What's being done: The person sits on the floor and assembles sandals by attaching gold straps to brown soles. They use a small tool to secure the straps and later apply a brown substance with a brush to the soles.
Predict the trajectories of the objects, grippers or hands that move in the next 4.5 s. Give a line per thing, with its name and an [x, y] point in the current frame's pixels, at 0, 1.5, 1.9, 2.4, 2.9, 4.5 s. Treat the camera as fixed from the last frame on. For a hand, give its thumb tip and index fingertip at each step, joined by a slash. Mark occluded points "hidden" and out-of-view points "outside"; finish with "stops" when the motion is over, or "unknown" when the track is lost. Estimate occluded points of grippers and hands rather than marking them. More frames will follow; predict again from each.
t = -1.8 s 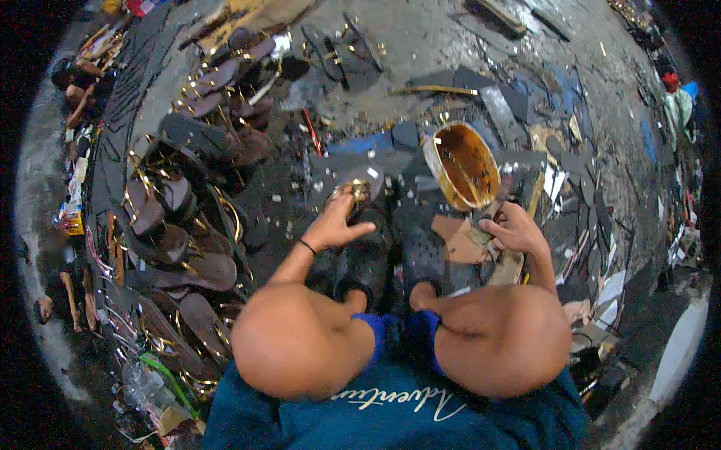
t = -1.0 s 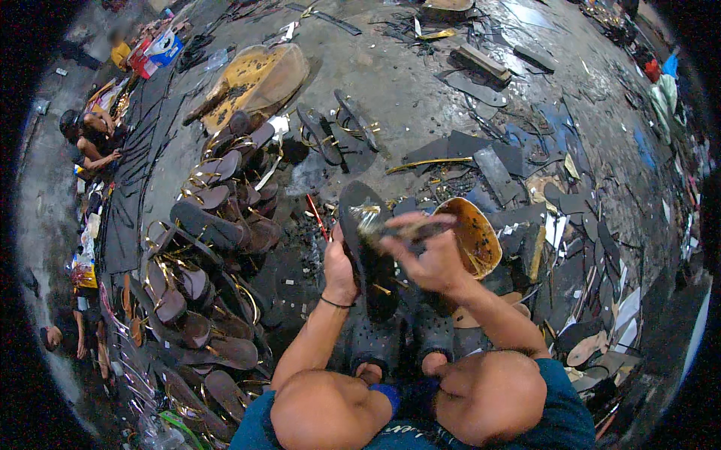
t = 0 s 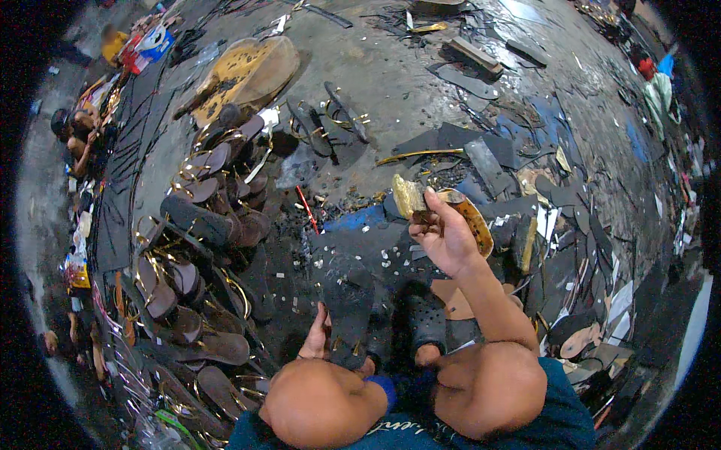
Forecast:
wooden-handled glue brush: [424, 197] [351, 255] [401, 208] [499, 239] [477, 214] [425, 203]
brown sandal with gold straps: [349, 315] [342, 206] [354, 190] [381, 105] stops
brown sandal with gold straps: hidden hidden hidden hidden [207, 138] [358, 270]
left hand: [326, 302]/[371, 309] [314, 204]/[366, 208] [333, 186]/[363, 187] [389, 111]/[383, 109] [193, 151]/[187, 149] [327, 232]/[357, 220]
right hand: [433, 193]/[420, 195] [335, 279]/[339, 262] [382, 220]/[384, 208] [488, 239]/[490, 233] [474, 214]/[477, 211] [382, 237]/[388, 222]

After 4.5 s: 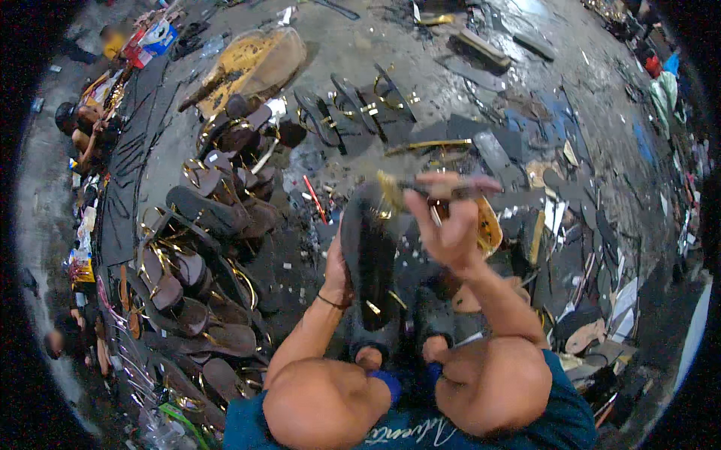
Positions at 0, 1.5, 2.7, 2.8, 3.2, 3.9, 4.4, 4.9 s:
wooden-handled glue brush: [437, 189] [379, 228] [427, 200] [457, 145] [457, 112] [510, 234] [436, 199] [406, 225]
brown sandal with gold straps: [370, 256] [346, 181] [377, 130] [424, 94] [433, 87] [427, 86] stops
brown sandal with gold straps: hidden hidden hidden hidden [209, 183] [363, 277] [377, 249] [364, 242]
left hand: [338, 218]/[368, 207] [324, 187]/[379, 190] [359, 196]/[346, 182] [305, 187]/[290, 173] [187, 160]/[189, 164] [345, 273]/[339, 265] [350, 215]/[373, 207] [335, 211]/[357, 204]
right hand: [394, 223]/[401, 208] [370, 225]/[376, 210] [413, 202]/[415, 200] [444, 150]/[454, 148] [450, 115]/[458, 114] [503, 244]/[515, 237] [414, 213]/[423, 195] [387, 229]/[393, 213]

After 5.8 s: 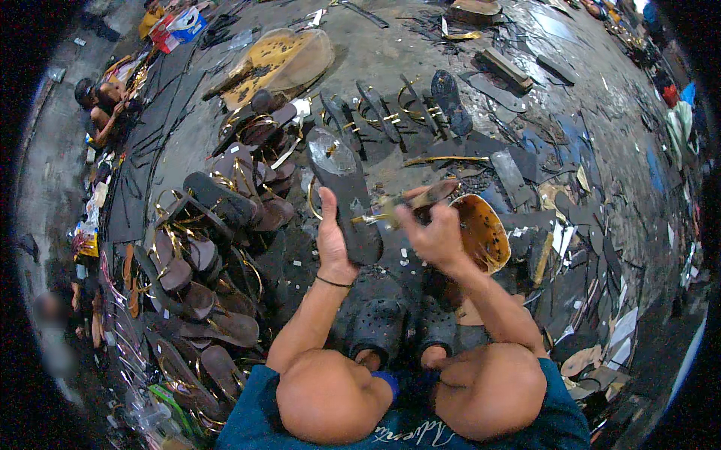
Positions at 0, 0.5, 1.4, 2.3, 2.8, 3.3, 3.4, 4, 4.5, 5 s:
wooden-handled glue brush: [417, 201] [417, 207] [423, 228] [509, 197] [514, 258] [401, 202] [424, 196] [421, 216] [427, 206] [373, 243]
brown sandal with gold straps: [344, 193] [344, 192] [382, 170] [480, 105] stops
brown sandal with gold straps: hidden hidden hidden [274, 197] [351, 269] [377, 251] [373, 255] [371, 239] [344, 272] [357, 194]
left hand: [317, 189]/[365, 178] [318, 191]/[359, 185] [367, 201]/[373, 200] [261, 258]/[272, 223] [374, 294]/[357, 262] [349, 215]/[374, 209] [345, 221]/[370, 214] [337, 211]/[361, 208] [325, 243]/[378, 245] [327, 187]/[371, 189]
right hand: [405, 209]/[411, 198] [397, 218]/[404, 206] [408, 229]/[406, 228] [496, 199]/[501, 196] [503, 269]/[516, 260] [387, 214]/[393, 202] [407, 206]/[415, 199] [404, 219]/[406, 207] [424, 204]/[417, 202] [356, 265]/[360, 248]

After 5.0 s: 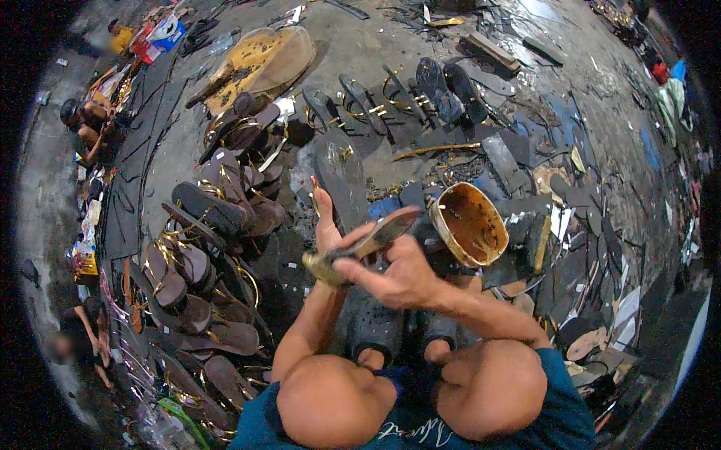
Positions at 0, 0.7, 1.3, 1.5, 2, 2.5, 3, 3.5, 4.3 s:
wooden-handled glue brush: [363, 244] [410, 194] [497, 155] [520, 113] [534, 133] [513, 208] [515, 253] [510, 251] [391, 232]
brown sandal with gold straps: [344, 193] [328, 197] [473, 100] [509, 82] [494, 96] stops
brown sandal with gold straps: hidden hidden hidden hidden hidden [176, 243] [159, 274] [370, 274] [370, 256]
left hand: [312, 189]/[358, 187] [291, 196]/[341, 185] [284, 207]/[258, 172] [232, 250]/[207, 208] [169, 236]/[170, 225] [221, 259]/[198, 238] [147, 328]/[130, 296] [384, 307]/[377, 275] [338, 222]/[363, 217]
right hand: [347, 268]/[349, 250] [391, 199]/[396, 197] [480, 155]/[483, 163] [512, 114]/[518, 118] [518, 131]/[523, 133] [501, 207]/[510, 200] [512, 255]/[521, 247] [509, 251]/[503, 244] [376, 247]/[380, 231]

